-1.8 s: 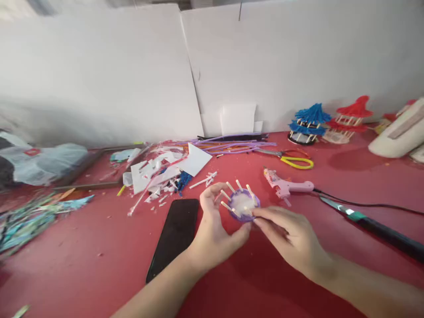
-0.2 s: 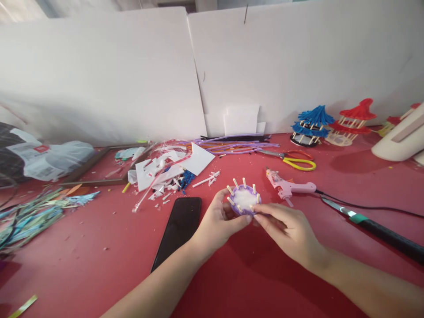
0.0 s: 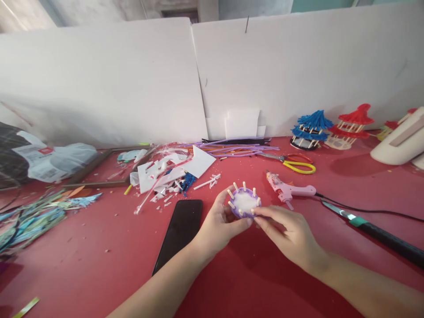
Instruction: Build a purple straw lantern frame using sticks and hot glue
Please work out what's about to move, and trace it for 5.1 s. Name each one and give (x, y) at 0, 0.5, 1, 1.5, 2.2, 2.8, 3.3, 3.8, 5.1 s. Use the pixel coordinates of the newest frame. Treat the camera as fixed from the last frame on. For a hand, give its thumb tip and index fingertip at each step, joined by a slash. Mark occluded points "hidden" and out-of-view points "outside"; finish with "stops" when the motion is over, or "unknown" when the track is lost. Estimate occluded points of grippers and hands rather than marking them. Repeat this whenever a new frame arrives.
purple-rimmed round lantern frame with wooden sticks: (244, 202) (245, 200) (244, 201) (243, 200) (242, 198) (245, 203) (247, 206) (247, 211) (243, 202)
left hand: (257, 219)/(238, 189) (254, 214)/(231, 189) (253, 215)/(233, 192) (253, 212)/(239, 195) (249, 210)/(243, 210) (255, 218)/(248, 213) (259, 226)/(249, 214) (256, 233)/(247, 209) (255, 217)/(244, 204)
right hand: (259, 218)/(252, 214) (257, 216)/(251, 212) (257, 217)/(249, 212) (260, 215)/(254, 217) (262, 219)/(258, 217) (267, 216)/(263, 216) (265, 214)/(266, 212) (265, 222)/(260, 224) (266, 217)/(258, 219)

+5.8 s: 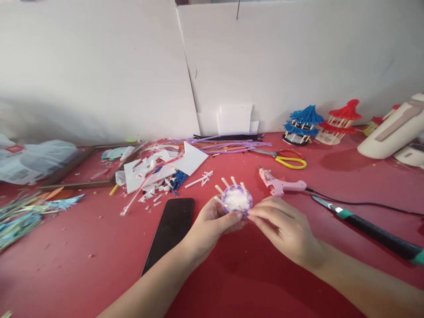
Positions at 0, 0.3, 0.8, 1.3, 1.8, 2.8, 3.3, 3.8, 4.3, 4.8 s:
purple-rimmed round lantern frame with wooden sticks: (237, 200) (232, 195) (237, 197) (238, 195) (235, 194) (230, 191) (233, 192) (230, 192) (229, 191) (233, 194)
pink hot glue gun: (278, 185) (278, 185) (278, 185) (278, 185) (278, 185) (294, 206) (289, 212) (292, 210) (288, 201) (279, 192)
left hand: (245, 212)/(236, 205) (242, 206)/(235, 205) (243, 212)/(239, 204) (237, 208)/(234, 205) (235, 207)/(229, 202) (234, 201)/(222, 189) (235, 202)/(221, 191) (233, 202)/(221, 192) (228, 201)/(218, 187) (231, 204)/(218, 185)
right hand: (256, 215)/(249, 218) (251, 224)/(246, 223) (257, 215)/(250, 214) (259, 211)/(254, 212) (272, 195)/(267, 181) (287, 203)/(284, 203) (288, 208)/(288, 211) (290, 205)/(295, 209) (289, 197)/(287, 198) (274, 197)/(268, 188)

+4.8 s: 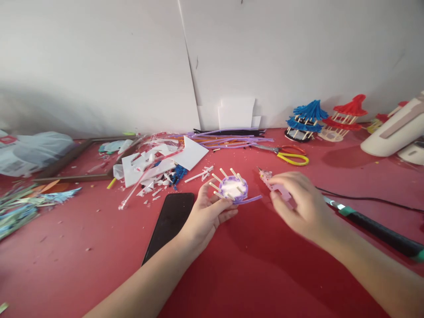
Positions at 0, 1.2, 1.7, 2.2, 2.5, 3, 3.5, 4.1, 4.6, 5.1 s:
purple-rimmed round lantern frame with wooden sticks: (233, 189) (241, 200) (245, 204) (248, 204) (245, 194) (244, 191) (244, 198) (243, 199) (244, 199) (244, 196)
left hand: (231, 199)/(218, 180) (246, 209)/(232, 185) (250, 216)/(236, 188) (248, 216)/(236, 187) (240, 211)/(230, 181) (239, 210)/(220, 180) (241, 211)/(236, 195) (234, 211)/(236, 195) (235, 206)/(238, 203) (225, 211)/(236, 197)
right hand: (275, 193)/(270, 184) (260, 203)/(260, 203) (261, 210)/(261, 207) (260, 209)/(258, 203) (257, 204)/(256, 197) (259, 199)/(256, 192) (260, 202)/(258, 196) (259, 205)/(255, 197) (255, 201)/(258, 197) (260, 200)/(259, 196)

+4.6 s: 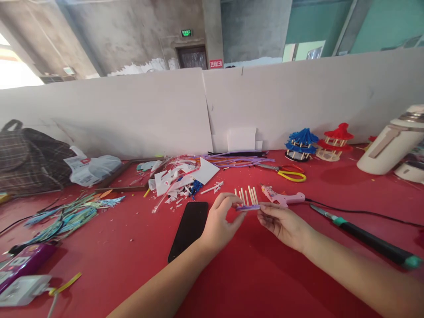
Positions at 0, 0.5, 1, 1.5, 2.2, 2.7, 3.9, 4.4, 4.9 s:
left hand: (241, 210)/(244, 206) (234, 214)/(242, 201) (240, 218)/(230, 187) (243, 221)/(242, 194) (250, 215)/(241, 194) (249, 214)/(242, 195) (243, 212)/(244, 210) (243, 214)/(246, 212) (243, 217)/(247, 214)

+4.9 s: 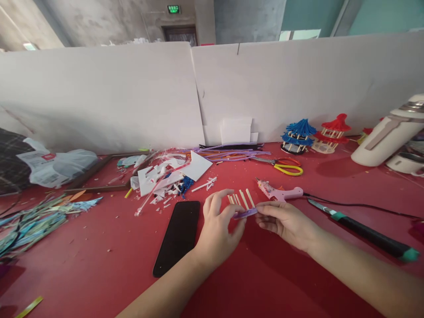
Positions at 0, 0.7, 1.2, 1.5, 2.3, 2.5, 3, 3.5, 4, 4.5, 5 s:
left hand: (239, 218)/(244, 215) (245, 218)/(233, 191) (248, 224)/(256, 208) (245, 218)/(249, 202) (247, 230)/(243, 200) (249, 229)/(244, 198) (252, 227)/(237, 195) (245, 214)/(238, 191) (248, 228)/(240, 191) (241, 224)/(236, 196) (244, 216)/(235, 189)
right hand: (257, 210)/(258, 208) (254, 221)/(253, 220) (257, 231)/(247, 232) (257, 223)/(251, 222) (254, 220)/(258, 219) (253, 221)/(262, 224) (253, 216)/(256, 216) (252, 214)/(251, 210) (256, 207)/(257, 207) (256, 207)/(258, 211) (255, 214)/(252, 208)

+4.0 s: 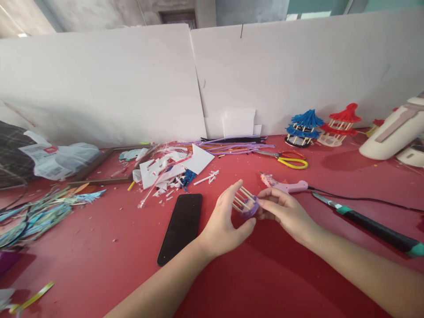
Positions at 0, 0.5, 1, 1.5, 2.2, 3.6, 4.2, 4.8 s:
purple-rimmed round lantern frame with wooden sticks: (250, 207) (245, 208) (245, 202) (252, 193) (249, 202) (251, 206) (248, 208) (247, 208)
left hand: (249, 221)/(242, 184) (242, 217)/(237, 189) (245, 209)/(237, 182) (241, 201)/(236, 205) (226, 200)/(222, 175) (240, 209)/(249, 197) (240, 201)/(236, 204) (222, 186)/(221, 205)

